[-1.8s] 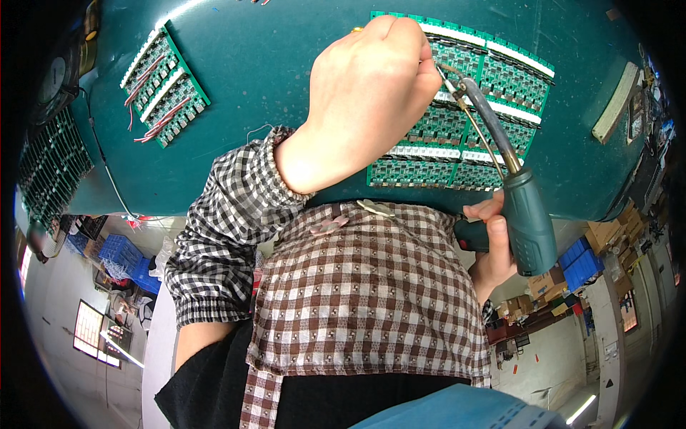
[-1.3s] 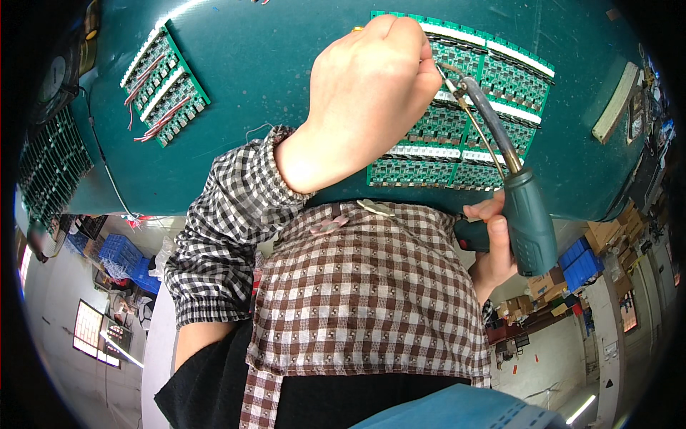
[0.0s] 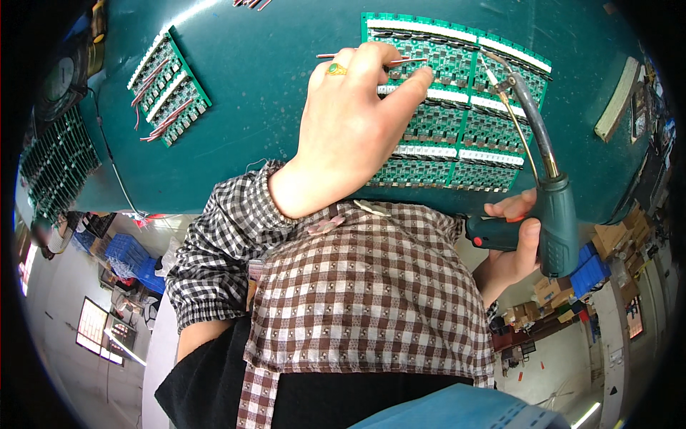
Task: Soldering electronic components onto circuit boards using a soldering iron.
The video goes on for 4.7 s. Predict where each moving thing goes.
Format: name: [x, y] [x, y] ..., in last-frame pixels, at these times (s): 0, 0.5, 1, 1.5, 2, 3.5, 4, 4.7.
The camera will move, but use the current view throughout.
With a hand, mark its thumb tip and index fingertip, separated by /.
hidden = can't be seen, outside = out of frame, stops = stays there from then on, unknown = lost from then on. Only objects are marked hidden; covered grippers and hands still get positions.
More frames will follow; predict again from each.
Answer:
right hand: [532, 223]/[531, 188] [536, 221]/[532, 185] [533, 222]/[533, 192] [535, 222]/[536, 192] [536, 222]/[537, 191] [547, 222]/[540, 183] [548, 229]/[542, 186] [548, 228]/[542, 188]

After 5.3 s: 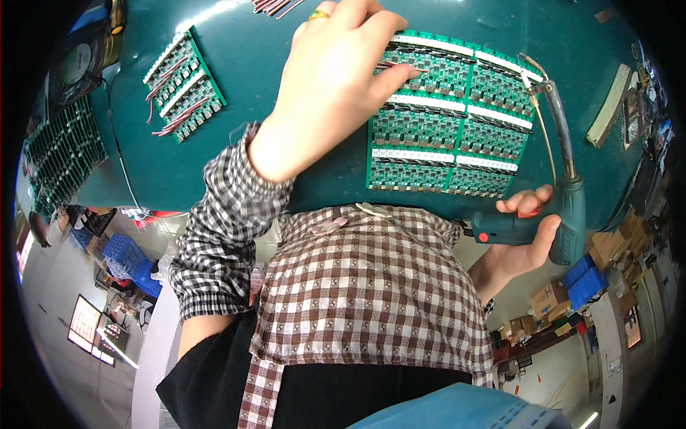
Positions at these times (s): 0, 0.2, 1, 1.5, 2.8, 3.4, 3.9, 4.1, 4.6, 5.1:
teal soldering gun: [567, 206] [569, 204] [523, 190] [523, 178] hidden [574, 190] [560, 188] [556, 179] stops
green circuit board panel: [418, 114] [405, 120] hidden hidden hidden [368, 79] [402, 104] [407, 105] [409, 112] [409, 112]
short thin wire lead: [386, 66] [397, 71] [603, 251] [632, 330] [606, 317] [301, 34] [388, 56] [393, 59] [384, 59] [384, 59]
left hand: [400, 57]/[404, 24] [375, 72]/[364, 29] unknown
right hand: [558, 223]/[542, 188] [563, 220]/[547, 188] [574, 190]/[572, 160] [570, 190]/[568, 159] [560, 224]/[552, 198] [586, 196]/[572, 174] [566, 198]/[549, 173] [559, 189]/[543, 162] stops

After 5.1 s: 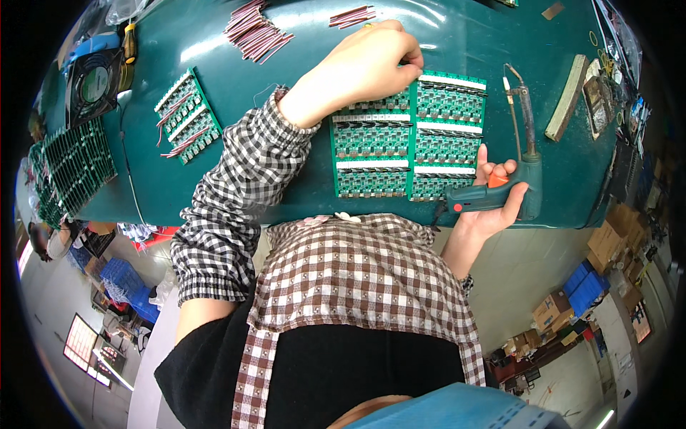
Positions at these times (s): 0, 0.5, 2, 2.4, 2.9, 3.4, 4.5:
teal soldering gun: [524, 178] [522, 170] [543, 176] [562, 196] hidden hidden [531, 184]
short thin wire lead: hidden hidden hidden [299, 50] [304, 48] [310, 45] [411, 76]
left hand: [412, 68]/[413, 59] [423, 64]/[417, 55] [279, 61]/[270, 55] [293, 56]/[280, 56] [299, 55]/[289, 53] [307, 63]/[301, 61] [398, 80]/[412, 66]
right hand: [526, 187]/[510, 166] [526, 176]/[507, 158] [548, 181]/[530, 164] [566, 205]/[553, 184] [646, 296]/[645, 269] [642, 268]/[639, 234] [536, 208]/[503, 176]

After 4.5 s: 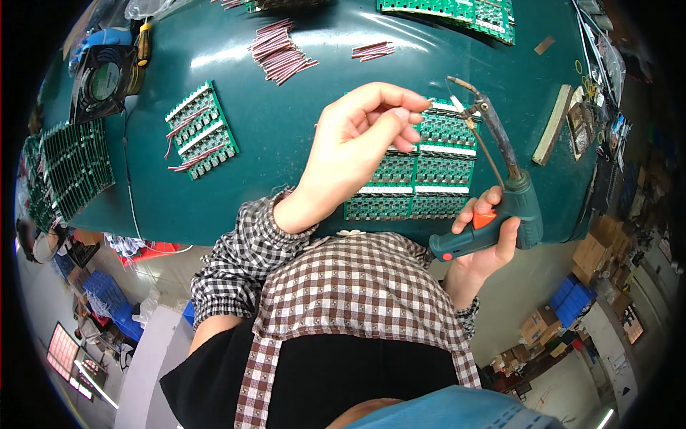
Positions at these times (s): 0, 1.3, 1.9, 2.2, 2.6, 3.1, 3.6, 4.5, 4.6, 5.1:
teal soldering gun: [516, 201] [505, 201] [534, 215] [598, 270] [576, 223] [515, 196] [503, 186] [504, 206] stops
short thin wire lead: [420, 109] [409, 103] hidden hidden hidden hidden [378, 108] [373, 118] [372, 117] [377, 122]
left hand: [411, 112]/[421, 101] [395, 102]/[405, 97] [372, 127]/[374, 122] [353, 130]/[356, 124] [357, 129]/[355, 125] [384, 122]/[392, 112] [371, 115]/[377, 105] [375, 115]/[373, 110] [374, 115]/[372, 111] [379, 118]/[378, 116]
right hand: [520, 220]/[491, 195] [508, 218]/[479, 194] [536, 224]/[519, 203] [599, 256]/[599, 240] [578, 223]/[566, 208] [523, 211]/[496, 194] [511, 202]/[480, 185] [501, 220]/[482, 197] stops

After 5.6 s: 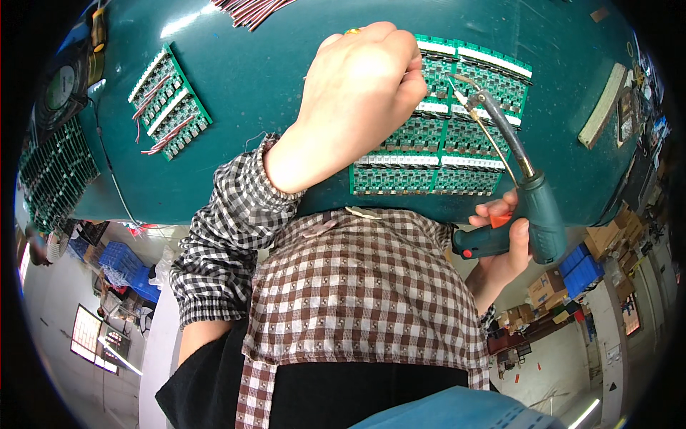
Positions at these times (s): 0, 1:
right hand: [525, 221]/[511, 190] [509, 218]/[506, 187]

